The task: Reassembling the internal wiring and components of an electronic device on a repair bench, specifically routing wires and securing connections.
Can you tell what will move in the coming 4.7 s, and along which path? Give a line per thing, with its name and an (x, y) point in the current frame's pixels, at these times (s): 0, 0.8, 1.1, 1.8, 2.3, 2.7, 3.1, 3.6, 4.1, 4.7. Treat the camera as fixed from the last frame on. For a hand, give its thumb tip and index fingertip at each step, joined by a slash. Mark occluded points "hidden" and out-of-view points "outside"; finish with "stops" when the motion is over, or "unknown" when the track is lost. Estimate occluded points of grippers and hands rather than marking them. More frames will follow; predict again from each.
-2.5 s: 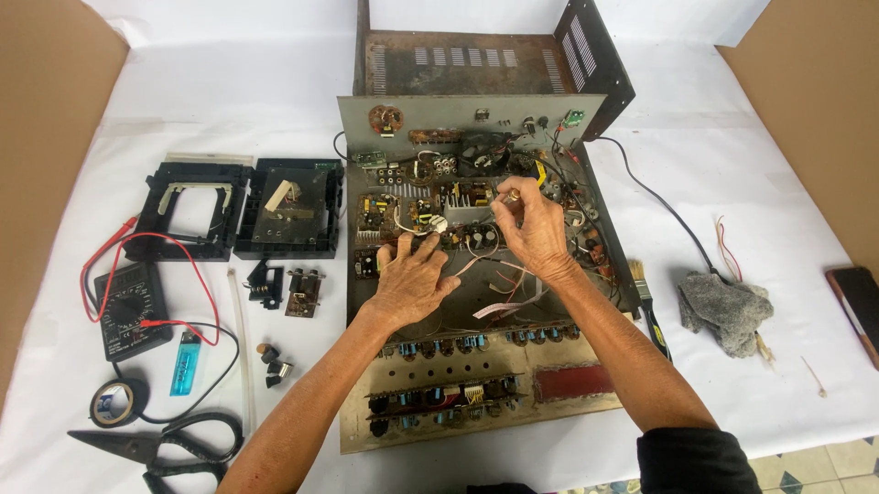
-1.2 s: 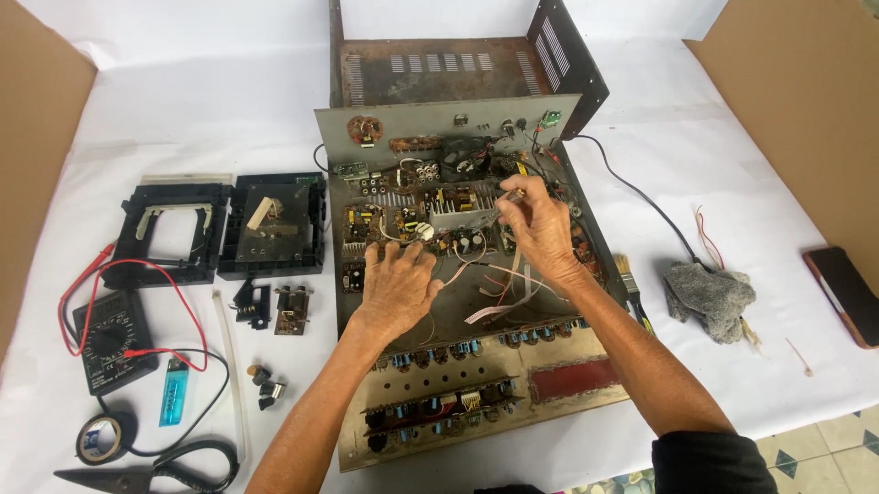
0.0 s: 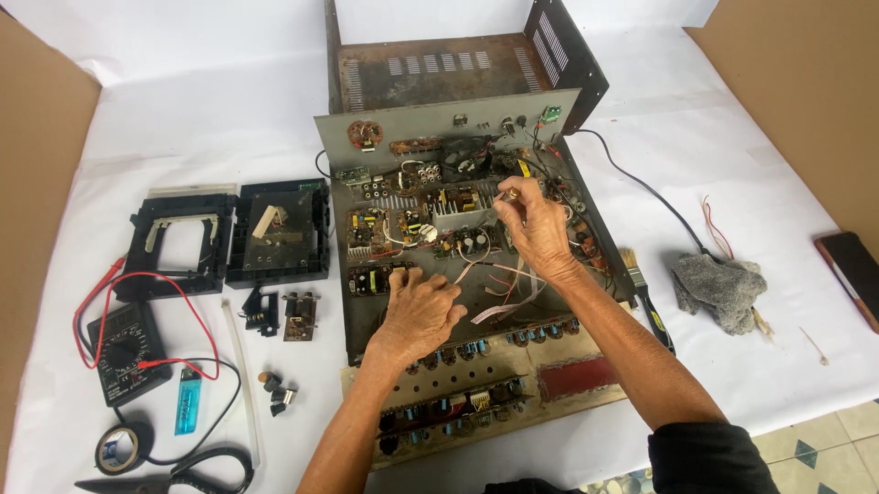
left hand: (458, 308)/(453, 296) (462, 304)/(453, 287) (467, 298)/(462, 283) (469, 301)/(465, 274) stops

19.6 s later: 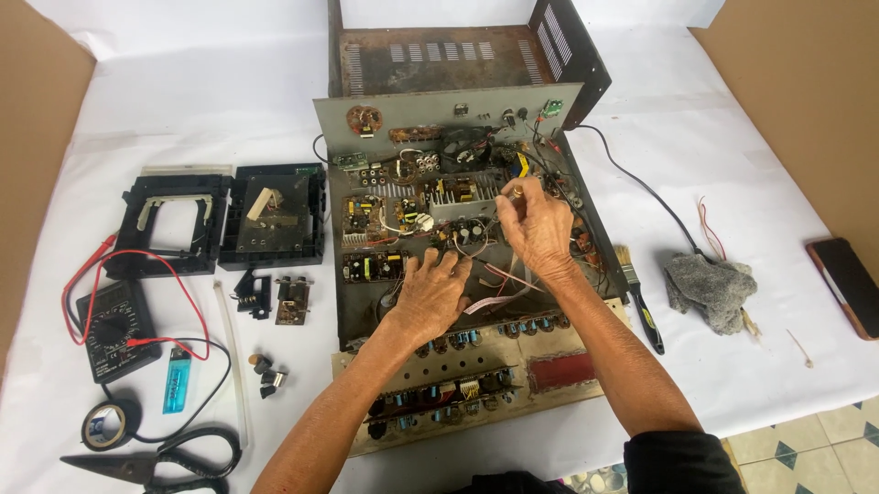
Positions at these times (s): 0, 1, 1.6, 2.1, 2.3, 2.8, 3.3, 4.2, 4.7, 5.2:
screwdriver with brass-capped handle: (516, 195) (505, 196) (511, 199) (508, 196) (503, 198) (498, 190) (458, 194) stops
right hand: (502, 199)/(507, 194) (494, 202)/(497, 192) (498, 201)/(499, 193) (503, 196)/(498, 187) (499, 203)/(497, 186) (490, 195)/(493, 176) (451, 199)/(454, 181) (462, 202)/(463, 175) (455, 199)/(460, 175) (454, 198)/(460, 175)

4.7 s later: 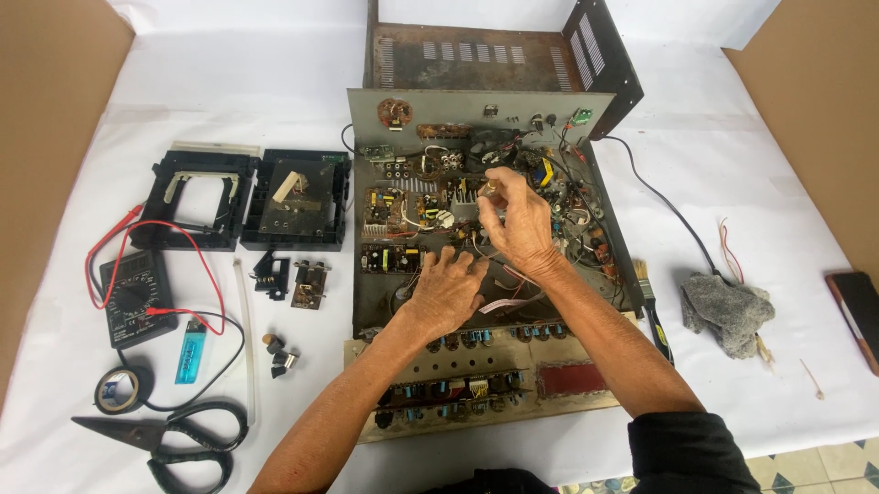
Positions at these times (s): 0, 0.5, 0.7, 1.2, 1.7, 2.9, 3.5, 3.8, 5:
screwdriver with brass-capped handle: (488, 191) (489, 192) (485, 193) (487, 189) (489, 182) (480, 165) (488, 167) (470, 178) (471, 173)
left hand: (476, 299)/(483, 262) (476, 300)/(484, 263) (477, 299)/(484, 262) (477, 299)/(486, 262) (487, 282)/(488, 262) (421, 236)/(421, 227) (420, 228)/(418, 225) (429, 233)/(427, 222) (417, 213)/(413, 213)
right hand: (483, 199)/(491, 175) (482, 197)/(491, 176) (480, 200)/(487, 180) (479, 197)/(488, 175) (482, 191)/(490, 166) (471, 173)/(479, 150) (476, 171)/(491, 150) (462, 183)/(469, 162) (461, 178)/(472, 159)

